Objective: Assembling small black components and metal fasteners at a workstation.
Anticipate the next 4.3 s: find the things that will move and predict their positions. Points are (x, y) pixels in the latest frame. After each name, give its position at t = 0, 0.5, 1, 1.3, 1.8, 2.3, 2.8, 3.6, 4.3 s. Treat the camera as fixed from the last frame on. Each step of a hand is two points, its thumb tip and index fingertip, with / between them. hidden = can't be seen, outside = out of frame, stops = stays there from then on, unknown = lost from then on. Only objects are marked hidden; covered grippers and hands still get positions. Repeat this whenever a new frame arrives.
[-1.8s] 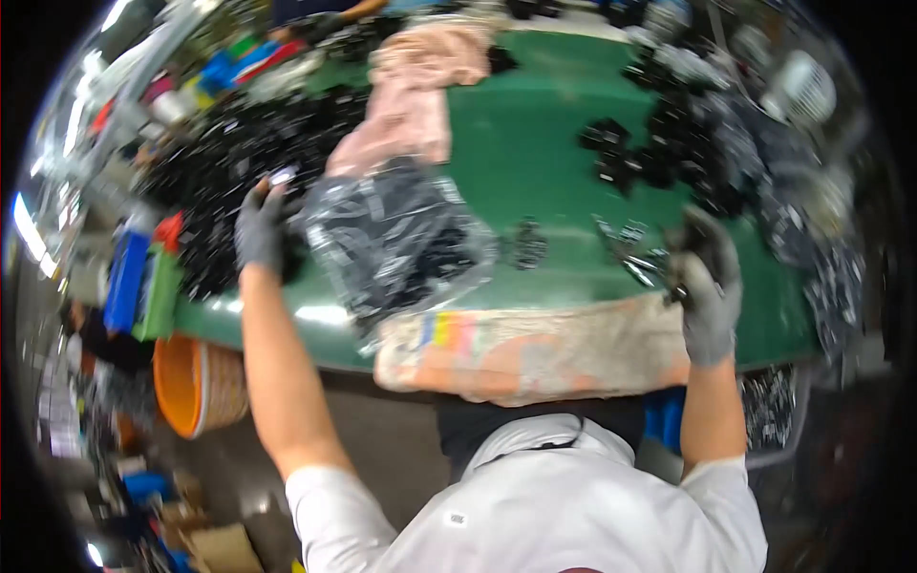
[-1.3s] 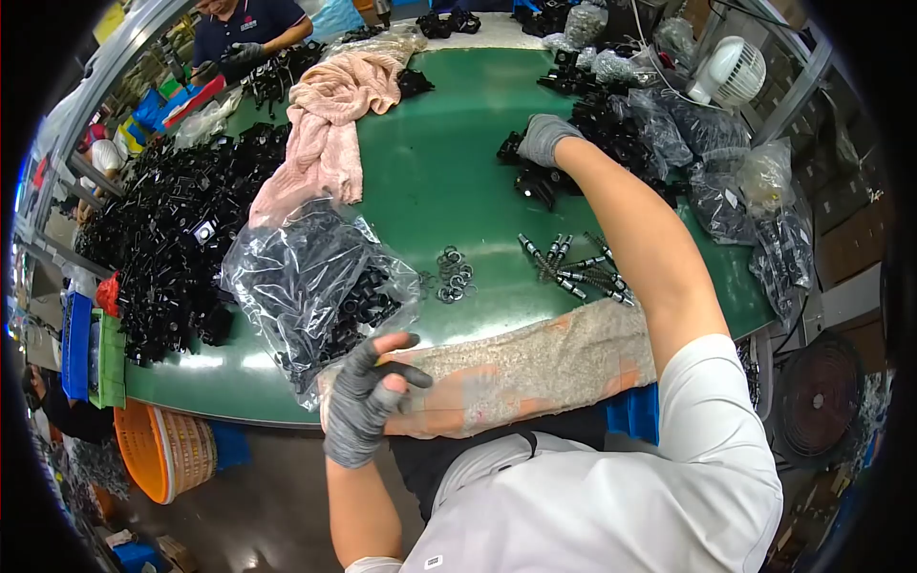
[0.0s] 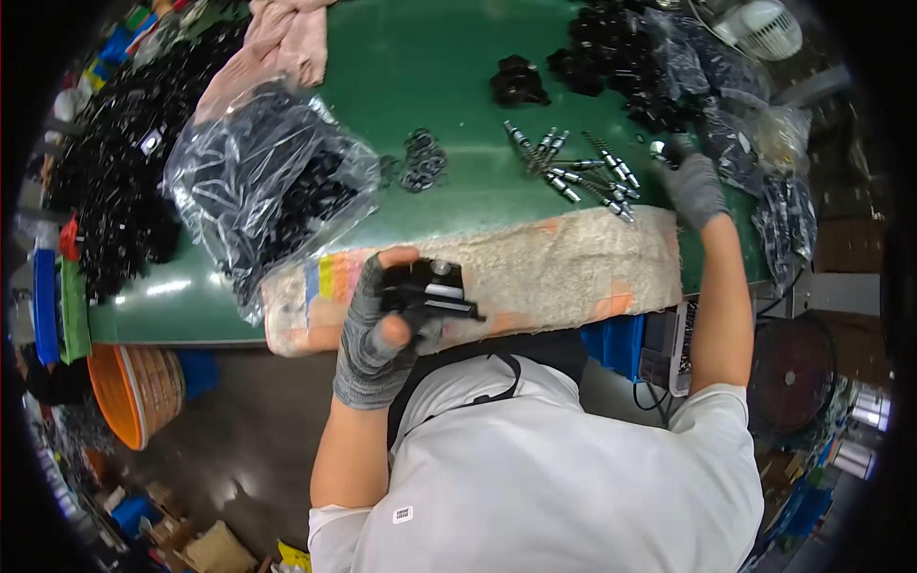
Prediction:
black-handled circlip pliers: hidden (533, 303) (499, 265) (476, 240) (416, 184) (454, 204) (445, 213) (447, 199) (456, 273)
black latch housing: (427, 294) (427, 292) (405, 302) (391, 303) (386, 302) (392, 292) (396, 290) (400, 288) (429, 281)
metal pin with spring: (656, 149) (462, 278) (409, 285) (401, 290) (391, 297) (395, 292) (396, 290) (397, 289) (449, 275)
small black circlip: hidden hidden hidden hidden hidden (411, 225) (411, 228) (425, 226) (417, 305)
left hand: (395, 338)/(411, 253) (459, 312)/(427, 259) (447, 316)/(414, 268) (387, 298)/(391, 277) (373, 292)/(385, 279) (384, 287)/(389, 278) (385, 285)/(388, 273) (385, 281)/(391, 267) (436, 294)/(427, 251)
right hand: (665, 163)/(670, 149) (510, 269)/(481, 251) (441, 325)/(408, 299) (480, 205)/(446, 136) (463, 145)/(432, 104) (497, 155)/(465, 110) (458, 178)/(455, 118) (455, 152)/(431, 112) (501, 193)/(448, 120)

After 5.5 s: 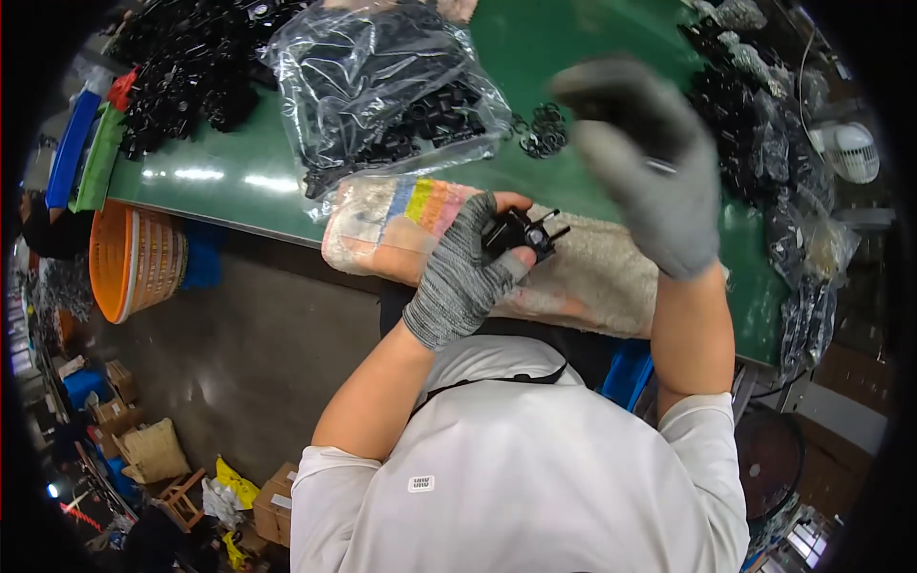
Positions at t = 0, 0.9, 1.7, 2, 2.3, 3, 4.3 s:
black-handled circlip pliers: (645, 155) (580, 195) (661, 221) (626, 199) (633, 206) (640, 215) (765, 262)
black latch housing: (521, 235) (525, 233) (528, 229) (521, 227) (529, 224) (536, 224) (414, 124)
metal pin with spring: (534, 235) (516, 226) hidden hidden hidden hidden hidden
black plastic cap: hidden (518, 179) (544, 205) (552, 213) (559, 221) (565, 226) hidden
left hand: (535, 256)/(524, 205) (510, 245)/(508, 201) (564, 215)/(554, 205) (558, 212)/(550, 201) (552, 234)/(556, 199) (559, 234)/(562, 198) (457, 93)/(435, 64)
right hand: (579, 143)/(562, 90) (542, 177)/(535, 164) (735, 187)/(690, 111) (696, 124)/(672, 87) (715, 170)/(677, 94) (727, 210)/(672, 99) (828, 281)/(805, 156)

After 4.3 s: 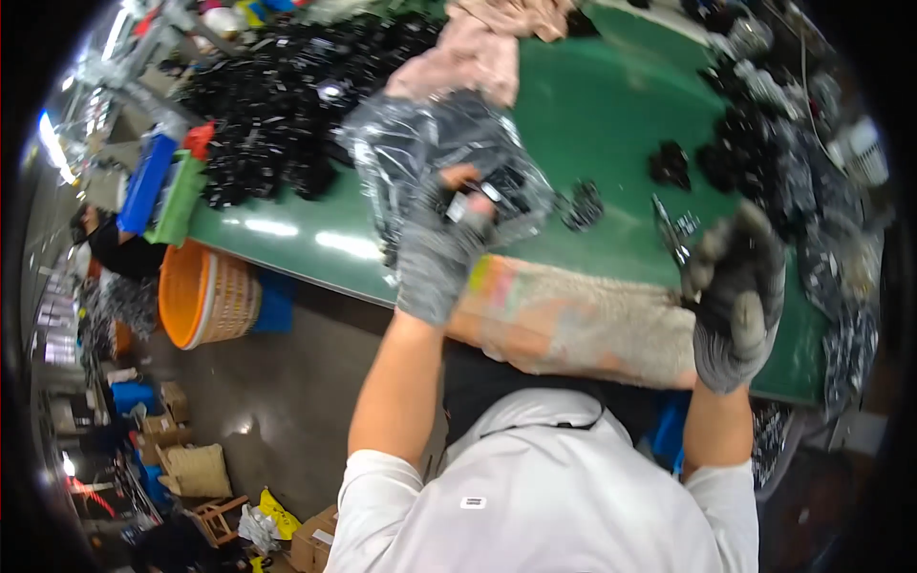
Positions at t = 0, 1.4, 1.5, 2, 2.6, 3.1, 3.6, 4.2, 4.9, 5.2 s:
black-handled circlip pliers: (702, 301) (681, 289) (682, 301) (708, 279) (732, 257) (707, 250) (661, 239) (629, 202) (635, 225) (631, 235)
black latch housing: (470, 205) hidden hidden hidden (335, 90) stops
black latch housing: (669, 165) (588, 275) (592, 289) (566, 291) (581, 296) (585, 303) (567, 303) stops
metal pin with spring: hidden hidden hidden (738, 246) (710, 237) hidden hidden (570, 283) stops
left hand: (490, 201)/(475, 176) (648, 295)/(627, 221) (645, 310)/(633, 246) (607, 305)/(589, 255) (610, 308)/(601, 266) (604, 314)/(603, 266) (573, 284)/(569, 279) (571, 280)/(565, 270) (573, 275)/(565, 270) (573, 273)/(567, 268)
right hand: (754, 304)/(746, 201) (669, 280)/(655, 236) (669, 295)/(655, 255) (739, 250)/(747, 244) (717, 263)/(721, 238) (626, 309)/(623, 281) (699, 238)/(655, 174) (651, 172)/(640, 136) (665, 195)/(655, 164) (655, 212)/(643, 172)

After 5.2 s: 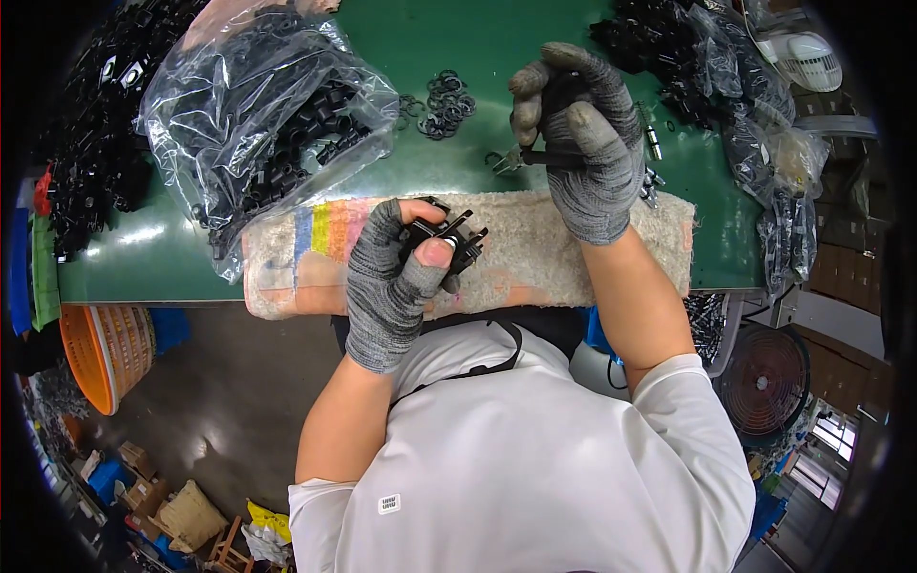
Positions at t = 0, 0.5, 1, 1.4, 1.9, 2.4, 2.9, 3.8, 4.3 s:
black-handled circlip pliers: (542, 156) (567, 144) (566, 137) (617, 157) (643, 220) (619, 256) (592, 268) (543, 341) (524, 323)
black latch housing: (446, 242) (448, 243) (441, 236) (425, 296) (448, 317) (490, 246) (486, 242) (454, 275) (408, 327)
metal pin with spring: (450, 244) (450, 246) (443, 238) (468, 238) (496, 238) (523, 238) (507, 241) (474, 273) hidden
small black circlip: (493, 159) (516, 163) (514, 145) (534, 169) (534, 225) (533, 288) (528, 298) hidden hidden
left hand: (444, 240)/(437, 220) (446, 244)/(437, 213) (427, 241)/(427, 211) (423, 305)/(428, 252) (482, 336)/(466, 270) (495, 269)/(495, 210) (498, 264)/(495, 213) (473, 298)/(449, 229) (415, 363)/(404, 276)
right hand: (586, 114)/(553, 47) (617, 99)/(606, 52) (606, 95)/(618, 46) (668, 108)/(672, 44) (715, 136)/(691, 75) (786, 151)/(721, 44) (728, 165)/(648, 70) (599, 286)/(515, 75) (258, 163)/(259, 139)

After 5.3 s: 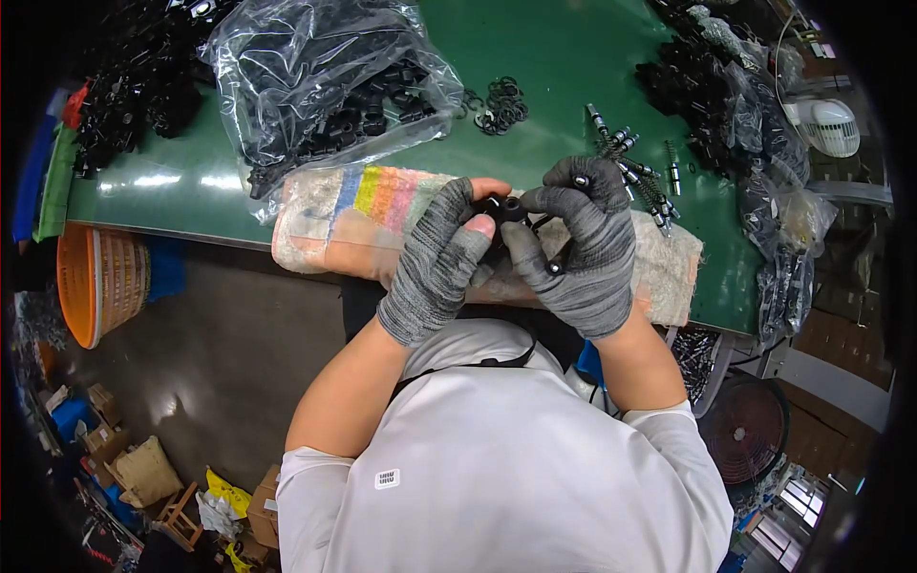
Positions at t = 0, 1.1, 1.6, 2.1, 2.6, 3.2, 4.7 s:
black-handled circlip pliers: (559, 258) (643, 198) (604, 193) (610, 220) (672, 206) (628, 214) (680, 224)
black latch housing: (496, 215) (519, 219) (516, 210) (509, 209) (539, 214) (539, 214) (556, 216)
black plastic cap: (513, 206) (535, 225) (542, 223) (549, 222) (556, 220) (558, 219) hidden
left hand: (495, 219)/(500, 188) (533, 202)/(525, 196) (538, 221)/(529, 189) (527, 238)/(535, 189) (558, 226)/(554, 194) (539, 233)/(549, 188) (567, 216)/(555, 195)
right hand: (520, 231)/(533, 202) (757, 145)/(712, 69) (703, 140)/(667, 60) (632, 242)/(571, 153) (775, 187)/(725, 63) (705, 165)/(676, 86) (720, 163)/(708, 102)

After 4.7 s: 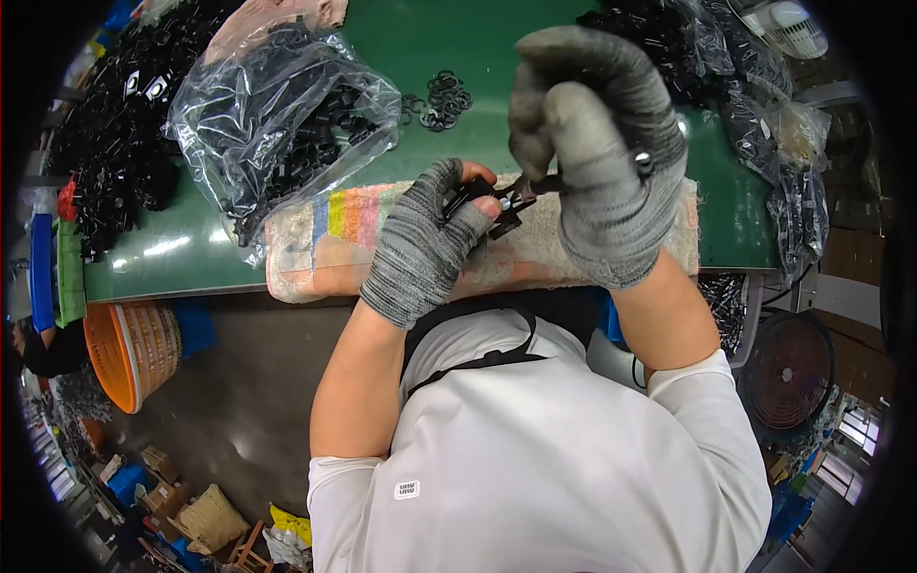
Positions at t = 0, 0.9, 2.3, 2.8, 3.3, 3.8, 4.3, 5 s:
black-handled circlip pliers: (547, 183) (713, 165) hidden (680, 119) (492, 241) (452, 92) (482, 121) (499, 93)
black latch housing: (487, 205) (100, 65) hidden hidden hidden hidden hidden hidden
black latch housing: hidden hidden (475, 144) (424, 216) (428, 222) (406, 221) (409, 217) (416, 205)
metal pin with spring: hidden hidden (659, 96) (618, 101) hidden hidden hidden (413, 206)
bunch of black circlips: hidden hidden hidden hidden hidden (412, 113) (434, 128) (447, 117)
left hand: (494, 202)/(485, 183) (110, 62)/(94, 64) (440, 160)/(452, 116) (425, 250)/(403, 187) (453, 238)/(432, 182) (399, 211)/(402, 203) (403, 202)/(409, 202) (397, 193)/(411, 191)
right hand: (568, 96)/(542, 34) (739, 107)/(722, 29) (668, 93)/(674, 77) (648, 110)/(636, 92) (481, 203)/(444, 189) (493, 22)/outside (521, 57)/(480, 27) (550, 17)/(510, 5)

